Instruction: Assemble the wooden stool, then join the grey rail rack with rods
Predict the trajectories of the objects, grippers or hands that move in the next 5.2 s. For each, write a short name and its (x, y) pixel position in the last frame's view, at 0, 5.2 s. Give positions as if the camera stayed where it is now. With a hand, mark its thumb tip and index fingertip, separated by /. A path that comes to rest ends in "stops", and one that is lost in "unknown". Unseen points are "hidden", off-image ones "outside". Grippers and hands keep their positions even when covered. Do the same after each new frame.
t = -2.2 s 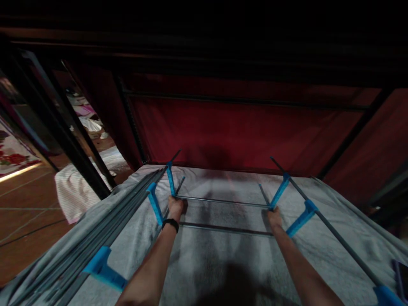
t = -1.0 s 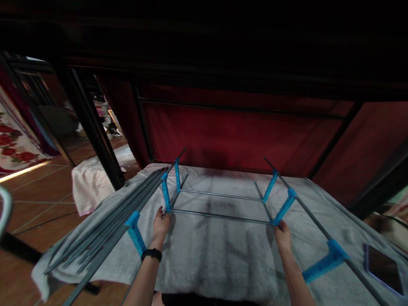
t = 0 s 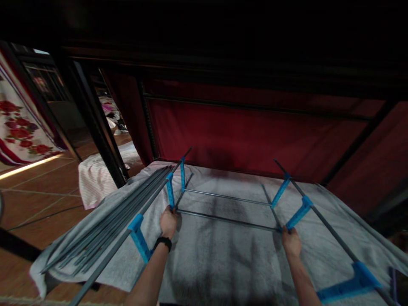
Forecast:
left hand: (174, 210)/(174, 209) (115, 229)/(103, 222)
right hand: (286, 228)/(286, 230) (260, 258)/(256, 246)

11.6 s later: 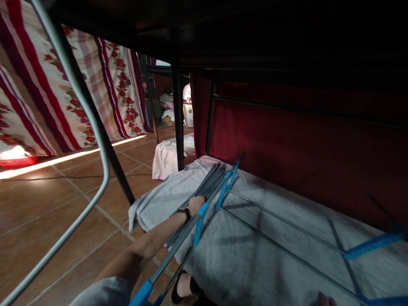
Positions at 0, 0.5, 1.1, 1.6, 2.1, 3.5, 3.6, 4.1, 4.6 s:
grey metal rod: (205, 192) (208, 183) (213, 169) (228, 185) (239, 185) (269, 199) (269, 200) (276, 203) (277, 203)

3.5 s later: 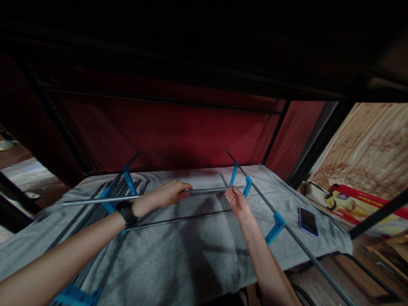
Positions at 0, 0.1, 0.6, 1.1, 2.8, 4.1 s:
grey metal rod: (163, 195) (165, 195) (172, 193) (172, 193) (172, 179) (173, 172)
left hand: (188, 194)/(191, 193) (189, 194)/(192, 194) (195, 191)/(196, 195) (197, 192)/(198, 195) (199, 175)/(200, 174) (197, 171)/(198, 170)
right hand: (233, 188)/(234, 188) (233, 186)/(234, 186) (236, 186)/(235, 185) (236, 186)/(236, 185) (233, 170)/(233, 166) (234, 170)/(233, 168)

